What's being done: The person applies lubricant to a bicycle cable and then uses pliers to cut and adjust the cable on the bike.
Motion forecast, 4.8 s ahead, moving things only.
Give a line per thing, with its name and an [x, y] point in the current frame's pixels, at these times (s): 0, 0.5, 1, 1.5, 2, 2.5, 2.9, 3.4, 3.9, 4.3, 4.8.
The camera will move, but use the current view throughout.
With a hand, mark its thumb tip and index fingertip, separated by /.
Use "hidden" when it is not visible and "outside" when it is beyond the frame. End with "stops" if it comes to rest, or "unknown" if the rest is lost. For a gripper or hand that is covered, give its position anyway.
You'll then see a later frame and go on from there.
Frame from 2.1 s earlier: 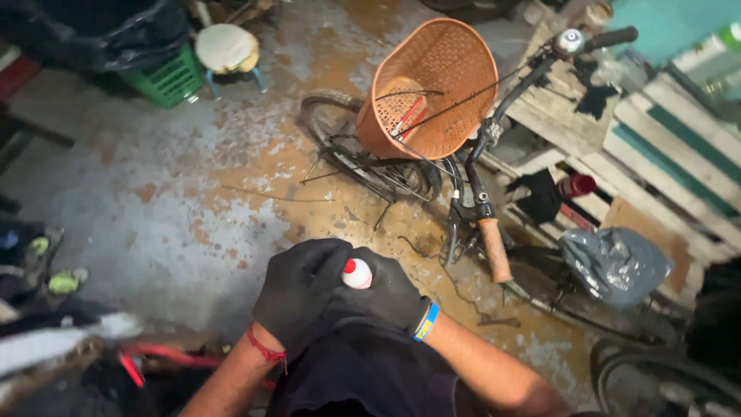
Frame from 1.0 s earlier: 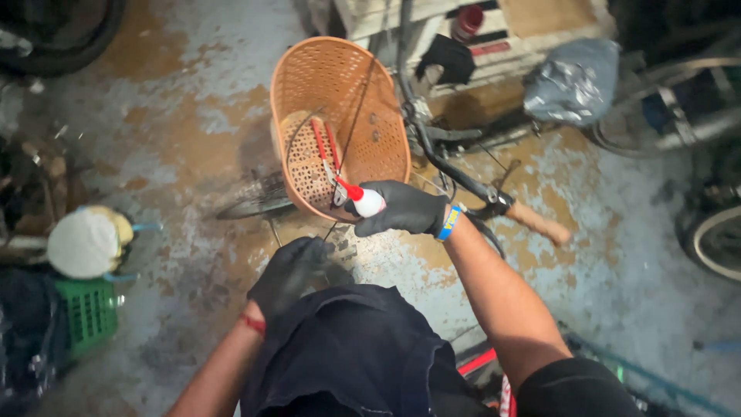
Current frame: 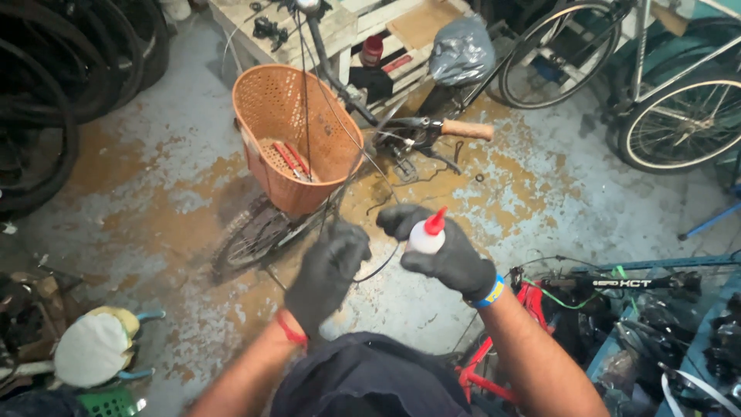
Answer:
white lubricant bottle with red nozzle: [427, 236] [461, 306] [434, 375] [389, 396] [422, 378] [416, 382] [417, 386] [406, 407] [403, 391] [470, 332] [500, 317]
black bicycle cable housing: [376, 270] [415, 227] [431, 273] [426, 303] [447, 293] [427, 296] [435, 302] [413, 318] [388, 276] [406, 262] [422, 259]
left hand: [360, 241]/[367, 253] [421, 345]/[420, 340] [421, 327]/[417, 362] [390, 314]/[404, 324] [380, 300]/[392, 287] [369, 269]/[411, 292] [388, 302]/[408, 304] [409, 347]/[406, 362] [414, 358]/[411, 362] [418, 326]/[418, 310] [422, 303]/[420, 293]
right hand: [383, 259]/[388, 233] [429, 332]/[433, 310] [402, 402]/[403, 357] [352, 411]/[362, 370] [389, 387]/[397, 358] [384, 398]/[392, 367] [384, 402]/[389, 372] outside/[378, 395] [364, 405]/[369, 378] [448, 350]/[463, 296] [483, 336]/[501, 285]

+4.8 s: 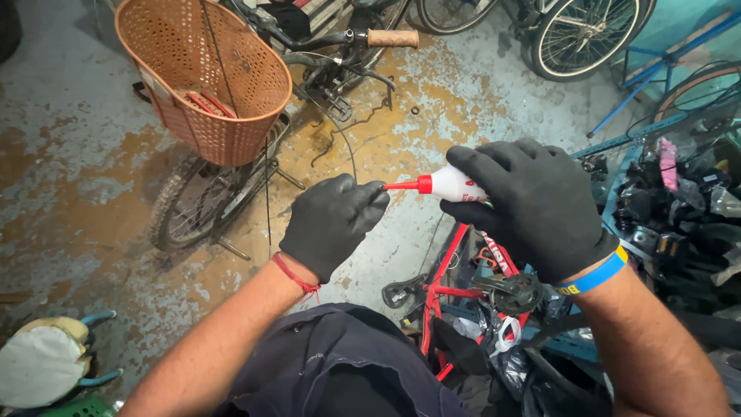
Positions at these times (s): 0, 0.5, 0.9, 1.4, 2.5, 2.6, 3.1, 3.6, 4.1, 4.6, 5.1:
white lubricant bottle with red nozzle: [455, 184] [460, 180] [465, 179] [468, 177] [474, 176] [475, 175] [479, 174] [481, 171] [485, 168] [489, 161] [494, 151]
black bicycle cable housing: [376, 192] [381, 189] [387, 188] [392, 185] [396, 183] [396, 182] [399, 180] [400, 177] [402, 173] [403, 168] [406, 158]
left hand: [383, 199]/[380, 193] [384, 196]/[383, 192] [391, 194]/[386, 191] [393, 194]/[385, 195] [398, 189]/[390, 191] [400, 187]/[389, 191] [402, 185]/[392, 189] [404, 182]/[395, 186] [406, 177]/[395, 184] [407, 172]/[395, 180] [410, 162]/[399, 169]
right hand: [443, 206]/[452, 155] [448, 203]/[460, 147] [454, 199]/[467, 149] [465, 188]/[471, 145] [466, 195]/[480, 140] [465, 195]/[481, 141] [471, 190]/[486, 136] [471, 182]/[487, 134] [479, 180]/[492, 130] [484, 175]/[496, 126] [485, 158]/[504, 110]

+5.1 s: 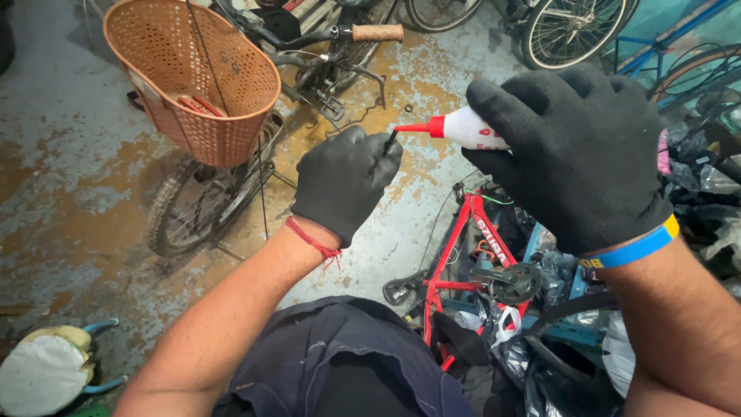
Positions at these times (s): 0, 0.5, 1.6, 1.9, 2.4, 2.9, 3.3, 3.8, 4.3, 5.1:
white lubricant bottle with red nozzle: [470, 129] [470, 129] [473, 129] [473, 127] [472, 126] [475, 126] [489, 147] [419, 234] [395, 244] [412, 241]
black bicycle cable housing: [389, 144] [389, 142] [389, 142] [389, 142] [389, 141] [389, 140] [385, 146] [374, 176] [371, 193] [352, 179]
left hand: [392, 147]/[383, 155] [391, 146]/[380, 160] [390, 148]/[379, 161] [390, 146]/[378, 160] [391, 144]/[379, 158] [392, 145]/[377, 159] [385, 151]/[374, 171] [391, 184]/[375, 182] [392, 201]/[376, 198] [372, 187]/[364, 185]
right hand: [462, 136]/[476, 87] [461, 143]/[475, 91] [462, 133]/[479, 89] [466, 145]/[481, 88] [465, 141]/[479, 86] [468, 140]/[481, 87] [456, 168]/[480, 129] [388, 256]/[397, 213] [372, 260]/[376, 219] [384, 262]/[391, 224]

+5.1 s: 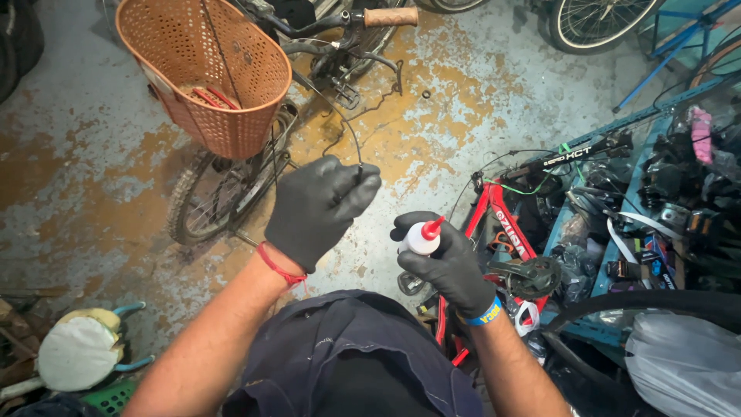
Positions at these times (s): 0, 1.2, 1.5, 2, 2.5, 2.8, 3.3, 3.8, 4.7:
white lubricant bottle with red nozzle: [423, 237] [408, 241] [411, 243] [414, 241] [423, 233] [437, 175] outside outside outside
black bicycle cable housing: [359, 175] [360, 205] [362, 207] [419, 143] outside outside outside outside outside
left hand: [379, 183]/[372, 180] [382, 211]/[372, 205] [386, 212]/[376, 205] [438, 172]/[424, 160] [457, 34]/[424, 50] outside/[368, 24] outside outside outside
right hand: [393, 259]/[402, 219] [385, 261]/[389, 222] [388, 262]/[393, 223] [396, 261]/[394, 226] [400, 253]/[401, 217] [409, 204]/[411, 154] [404, 42]/outside outside outside

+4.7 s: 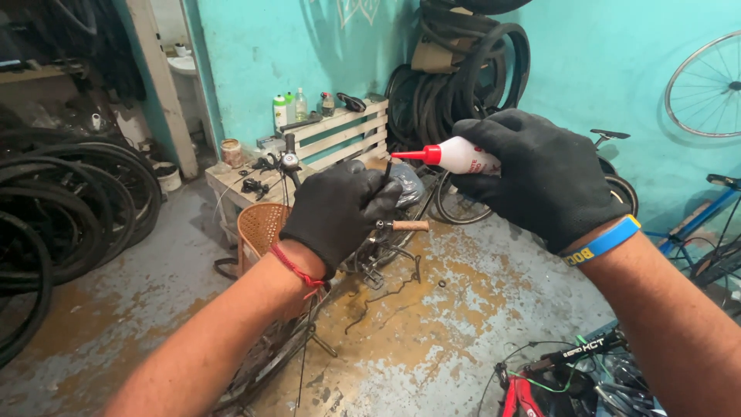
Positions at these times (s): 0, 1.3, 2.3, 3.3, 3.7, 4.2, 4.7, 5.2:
white lubricant bottle with red nozzle: [465, 156] [457, 147] [459, 147] [460, 147] [465, 152] [446, 222] [413, 236] [443, 184]
black bicycle cable housing: [387, 173] [383, 169] [387, 169] [387, 170] [388, 168] [388, 174] [384, 155] [381, 164]
left hand: [397, 191]/[376, 198] [390, 185]/[377, 189] [396, 181]/[381, 191] [395, 186]/[381, 189] [397, 184]/[380, 191] [401, 189]/[381, 194] [398, 174]/[381, 177] [390, 180]/[370, 188]
right hand: [462, 182]/[459, 125] [460, 163]/[459, 114] [464, 158]/[464, 113] [465, 157]/[466, 113] [465, 162]/[471, 117] [419, 242]/[436, 209] [388, 261]/[396, 219] [424, 201]/[440, 158]

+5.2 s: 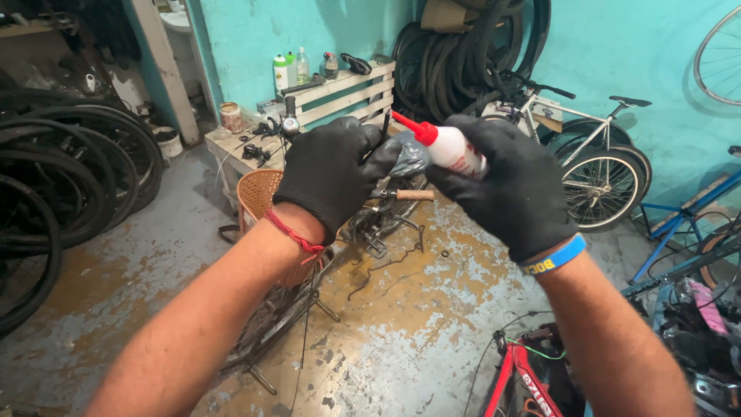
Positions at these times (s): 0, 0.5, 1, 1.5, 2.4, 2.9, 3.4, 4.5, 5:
white lubricant bottle with red nozzle: [454, 151] [467, 130] [475, 114] [478, 110] [485, 101] [483, 98] stops
left hand: [396, 145]/[374, 154] [396, 147]/[376, 155] [398, 136]/[377, 150] [399, 139]/[379, 147] [405, 135]/[381, 149] [407, 132]/[384, 147] [407, 133]/[379, 152] [403, 136]/[380, 150] [402, 138]/[384, 143]
right hand: [432, 169]/[451, 121] [460, 147]/[470, 91] [468, 128]/[481, 75] [474, 122]/[488, 70] [486, 121]/[499, 59] [489, 109]/[494, 56] [480, 104]/[497, 51] [497, 105]/[498, 48] [495, 100]/[499, 50]

